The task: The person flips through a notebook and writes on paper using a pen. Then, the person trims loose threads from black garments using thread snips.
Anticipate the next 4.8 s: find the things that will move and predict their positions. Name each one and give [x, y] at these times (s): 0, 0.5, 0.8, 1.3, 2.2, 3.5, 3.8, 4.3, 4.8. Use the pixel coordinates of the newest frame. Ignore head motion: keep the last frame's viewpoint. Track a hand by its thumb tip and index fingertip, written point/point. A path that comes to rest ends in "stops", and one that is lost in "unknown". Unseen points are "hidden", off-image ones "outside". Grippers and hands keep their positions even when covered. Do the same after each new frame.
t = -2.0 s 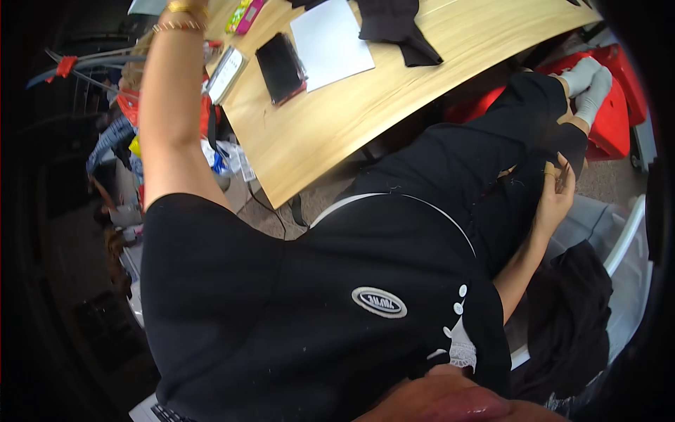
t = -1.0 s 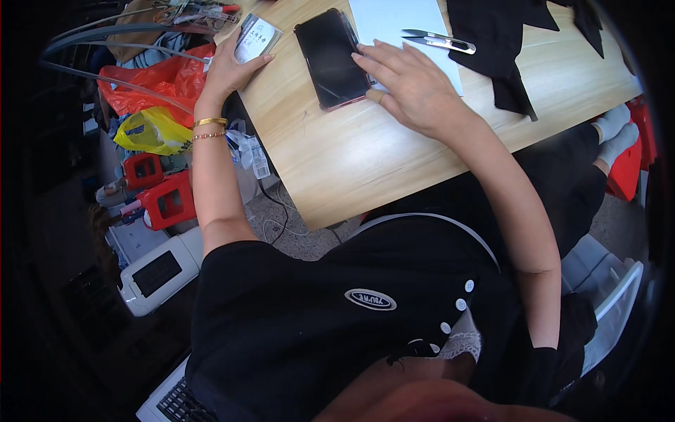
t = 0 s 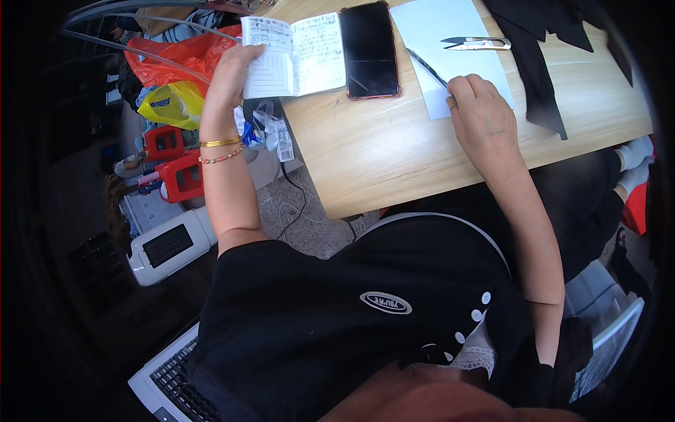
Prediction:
small lined notebook: [294, 56] [352, 34] [470, 89] [500, 99] [496, 96] stops
black pen: [432, 73] [551, 134] [616, 178] [566, 162] [530, 142] [493, 170] [484, 171] [485, 177] [494, 166]
left hand: [261, 45]/[268, 48] [288, 10]/[305, 7] [424, 60]/[439, 60] [455, 77]/[458, 59] [456, 88]/[468, 76] [445, 79]/[455, 73] [441, 74]/[452, 71] [449, 77]/[458, 76] [456, 78]/[442, 39]
right hand: [456, 99]/[459, 92] [568, 161]/[539, 121] [623, 223]/[617, 171] [547, 156]/[564, 126] [506, 147]/[540, 109] [474, 184]/[483, 120] [471, 187]/[472, 124] [471, 180]/[476, 123] [490, 159]/[487, 120]

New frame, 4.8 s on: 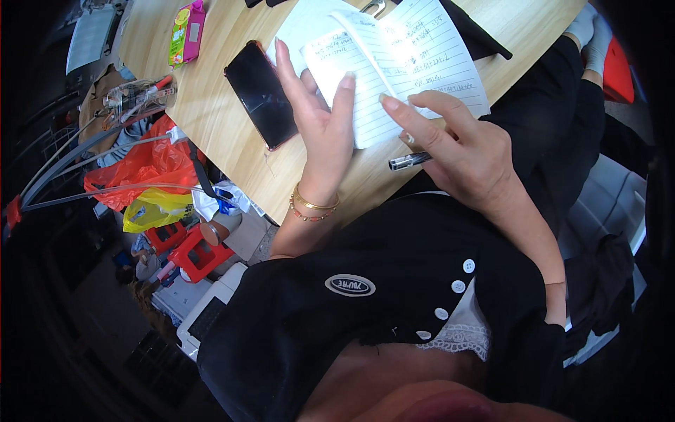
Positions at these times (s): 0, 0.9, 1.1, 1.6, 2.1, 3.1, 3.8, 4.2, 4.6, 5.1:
small lined notebook: [394, 72] [377, 72] [375, 73] [398, 73] [407, 66] [403, 70] [408, 66] [405, 67] stops
black pen: [417, 159] [399, 156] [399, 163] [411, 175] [425, 165] [477, 110] [436, 157] [443, 128] [443, 122] [443, 115]
left hand: [347, 78]/[316, 45] [339, 75]/[349, 80] [336, 78]/[347, 76] [368, 74]/[356, 69] [384, 66]/[367, 61] [358, 71]/[359, 51] [358, 63]/[328, 30] [355, 62]/[337, 33] [347, 62]/[341, 39] [342, 64]/[343, 41]
right hand: [428, 136]/[393, 107] [411, 136]/[374, 105] [410, 138]/[372, 104] [412, 149]/[381, 115] [433, 149]/[404, 102] [471, 113]/[478, 74] [433, 145]/[425, 77] [426, 136]/[420, 80] [423, 134]/[417, 86] [426, 130]/[413, 84]

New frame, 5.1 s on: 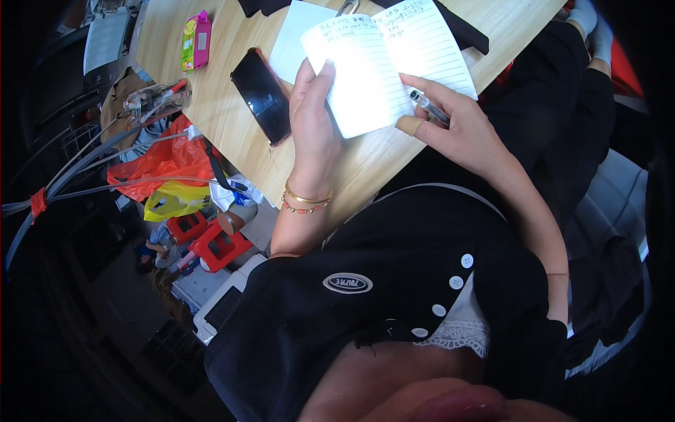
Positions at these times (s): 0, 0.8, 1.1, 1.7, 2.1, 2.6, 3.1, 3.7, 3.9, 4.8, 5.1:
small lined notebook: [388, 65] [388, 65] [389, 61] [399, 60] [397, 58] [405, 52] [408, 56] [402, 58] [401, 58] [405, 63] [404, 64]
black pen: [431, 108] [438, 104] [443, 103] [476, 106] [468, 108] [439, 129] [440, 135] [455, 115] [455, 110] [436, 105] [438, 98]
left hand: [328, 66]/[332, 44] [329, 67]/[333, 46] [332, 67]/[335, 48] [337, 70]/[336, 26] [361, 59]/[374, 42] [410, 53]/[381, 57] [401, 50]/[380, 58] [368, 60]/[369, 62] [363, 66]/[363, 73] [372, 66]/[364, 83] [371, 68]/[365, 83]
right hand: [414, 123]/[401, 79] [413, 121]/[410, 76] [420, 120]/[412, 77] [466, 98]/[470, 39] [463, 102]/[461, 35] [433, 114]/[419, 54] [439, 121]/[416, 62] [431, 111]/[443, 49] [443, 108]/[449, 49] [411, 120]/[431, 72] [415, 111]/[431, 71]

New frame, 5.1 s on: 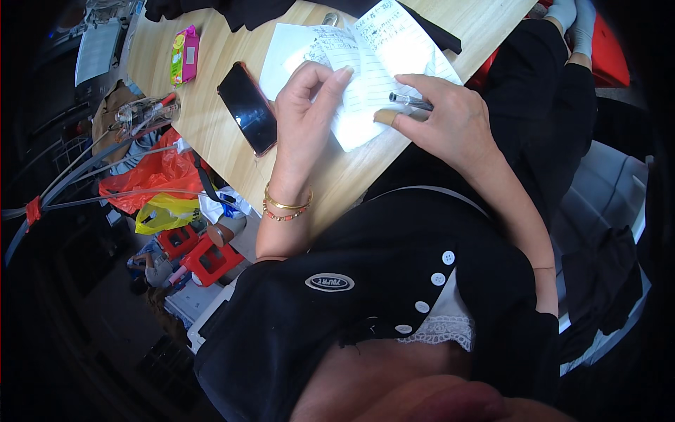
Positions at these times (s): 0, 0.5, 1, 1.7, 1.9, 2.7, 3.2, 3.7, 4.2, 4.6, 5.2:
small lined notebook: [380, 72] [364, 72] [368, 69] [370, 58] [365, 61] [371, 71] stops
black pen: [415, 102] [424, 101] [457, 67] [434, 48] [432, 27] [407, 23] [411, 23] [413, 22] [412, 21] [413, 19] [410, 16]
left hand: [347, 77]/[342, 92] [327, 90]/[312, 101] [331, 97]/[350, 66] [403, 105]/[402, 66] [403, 106]/[408, 70] [407, 115]/[416, 78] stops
right hand: [392, 116]/[406, 77] [430, 94]/[415, 40] [432, 76]/[406, 62] [461, 12]/[395, 39] outside/[396, 9] [365, 20]/[367, 15] [372, 22]/[382, 25] [372, 23]/[383, 26] [371, 20]/[383, 26] [373, 20]/[384, 25] [366, 14]/[376, 16]

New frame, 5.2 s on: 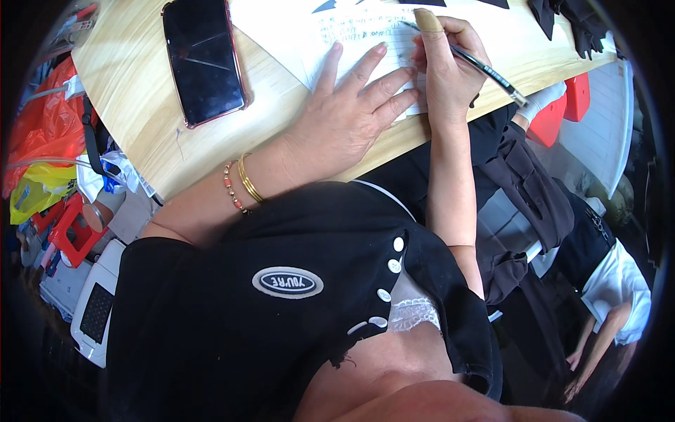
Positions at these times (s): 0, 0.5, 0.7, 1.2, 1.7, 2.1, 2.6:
small lined notebook: [367, 61] [391, 52] [425, 57] [394, 57] [336, 32] [361, 42] [349, 26]
black pen: [466, 58] [409, 44] [429, 52] [463, 69] [480, 64] [457, 52] [320, 40]
left hand: [379, 123]/[411, 97] [393, 131]/[412, 96] [356, 74]/outside [374, 53]/[377, 38] [329, 31]/[334, 7] [356, 35]/[358, 21] [340, 21]/[343, 7]
right hand: [422, 21]/[423, 25] [435, 37]/[444, 15] [441, 54]/[457, 29] [390, 93]/[389, 63] [464, 77]/[485, 56] [458, 80]/[475, 48] [370, 85]/[364, 47]

